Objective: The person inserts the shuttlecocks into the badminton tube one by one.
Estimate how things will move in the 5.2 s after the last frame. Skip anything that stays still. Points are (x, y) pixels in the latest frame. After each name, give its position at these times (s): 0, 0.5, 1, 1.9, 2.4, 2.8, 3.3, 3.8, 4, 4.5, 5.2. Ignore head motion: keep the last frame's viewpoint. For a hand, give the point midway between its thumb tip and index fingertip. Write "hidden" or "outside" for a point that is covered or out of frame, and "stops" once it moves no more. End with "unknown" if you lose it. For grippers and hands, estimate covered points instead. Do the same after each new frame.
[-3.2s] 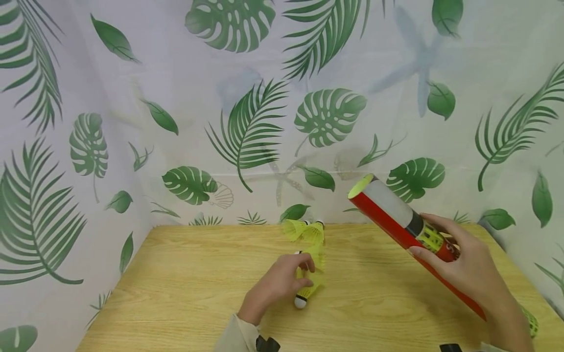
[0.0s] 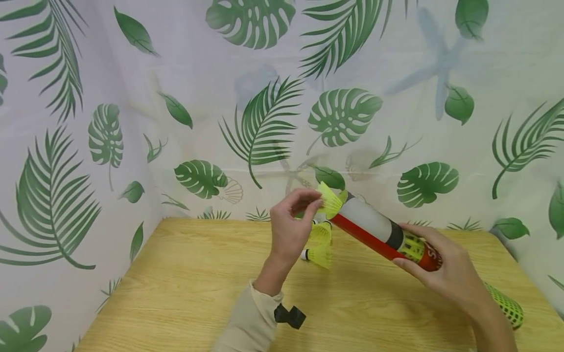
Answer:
red badminton tube: (425, 253) (424, 253) (425, 254) (428, 256) (428, 254) (435, 254) (447, 254) stops
yellow shuttlecock: (319, 255) (319, 255) (319, 255) (319, 255) (319, 255) (319, 255) (319, 255) (326, 259) (329, 263) (324, 264) (320, 269)
left hand: (328, 196) (336, 200) (341, 205) (341, 213) (341, 212) (334, 220) (333, 243) (327, 251) (328, 254) (326, 254) (324, 251)
right hand: (396, 239) (396, 238) (395, 239) (396, 240) (396, 239) (406, 236) (419, 233) stops

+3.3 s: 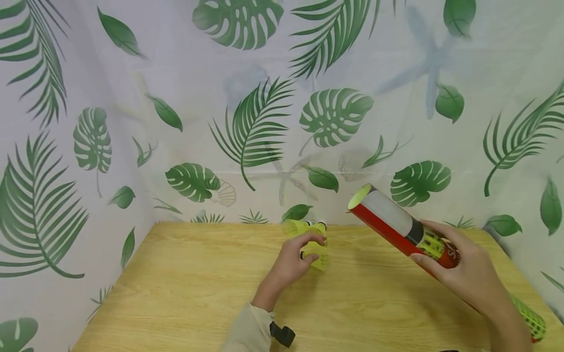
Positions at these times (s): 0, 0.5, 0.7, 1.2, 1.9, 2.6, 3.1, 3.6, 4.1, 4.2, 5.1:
red badminton tube: (441, 254) (441, 253) (441, 254) (439, 253) (443, 253) (436, 254) (420, 257) (408, 258) (401, 259) (400, 259) (392, 260)
yellow shuttlecock: (317, 258) (318, 262) (321, 265) (315, 267) (311, 272) (295, 226) (284, 213) (280, 210) (287, 212) (290, 212) (300, 218)
left hand: (327, 244) (321, 252) (323, 255) (320, 256) (318, 253) (295, 219) (282, 209) (278, 206) (284, 209) (286, 210) (304, 219)
right hand: (413, 234) (414, 233) (412, 233) (411, 233) (415, 232) (408, 233) (393, 237) (382, 239) (373, 241) (372, 241) (365, 244)

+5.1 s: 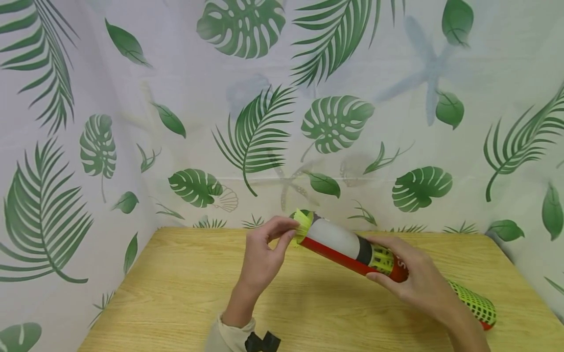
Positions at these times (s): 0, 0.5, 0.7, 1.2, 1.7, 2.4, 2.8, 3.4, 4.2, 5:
red badminton tube: (394, 266) (395, 265) (396, 265) (399, 264) (399, 264) (424, 261) (430, 260) (430, 256) (421, 253) (419, 253)
yellow shuttlecock: (301, 224) (305, 220) (306, 219) (312, 219) hidden hidden hidden hidden hidden hidden
yellow shuttlecock: (297, 236) (297, 236) (297, 236) (297, 236) (297, 236) (297, 236) (297, 236) (302, 232) (290, 237) (282, 233)
left hand: (306, 224) (312, 227) (314, 227) (317, 227) (319, 228) (306, 226) (304, 226) (309, 222) (292, 228) (283, 226)
right hand: (367, 249) (367, 250) (367, 249) (370, 249) (370, 250) (396, 242) (399, 241) (402, 238) (397, 236) (394, 238)

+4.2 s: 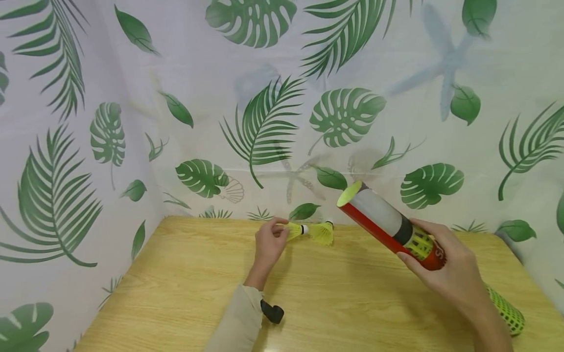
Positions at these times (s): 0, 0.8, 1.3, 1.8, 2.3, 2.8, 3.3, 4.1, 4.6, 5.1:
red badminton tube: (428, 251) (426, 252) (424, 254) (417, 256) (401, 259) (394, 259) (389, 261) (390, 263) (395, 262) (407, 260)
yellow shuttlecock: (295, 231) (288, 227) (284, 215) (283, 210) (285, 210) (293, 213) (300, 218) (304, 213) hidden hidden
left hand: (297, 222) (288, 219) (283, 209) (280, 206) (282, 205) (291, 208) (304, 216) (312, 219) (316, 221) (316, 219)
right hand: (404, 234) (400, 235) (397, 236) (391, 238) (377, 243) (369, 243) (365, 246) (365, 248) (369, 248) (380, 243)

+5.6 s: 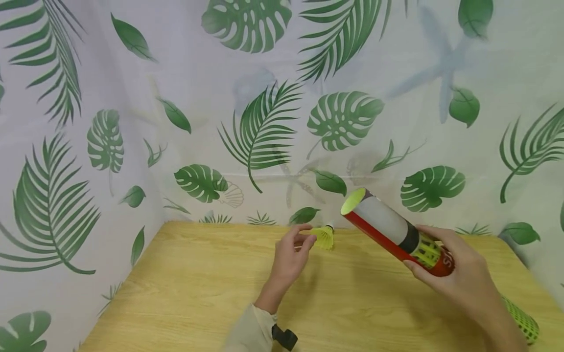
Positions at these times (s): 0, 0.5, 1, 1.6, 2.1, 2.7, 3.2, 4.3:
red badminton tube: (436, 260) (444, 259) (437, 259) (429, 260) (414, 263) (397, 265) (395, 266) (399, 275)
yellow shuttlecock: (324, 237) (328, 236) (303, 236) (282, 226) (276, 217) (294, 220) (300, 222) hidden
left hand: (321, 226) (327, 225) (308, 228) (280, 217) (277, 211) (294, 215) (309, 223) (320, 233)
right hand: (409, 239) (416, 239) (410, 240) (399, 242) (385, 246) (371, 249) (368, 251) (369, 259)

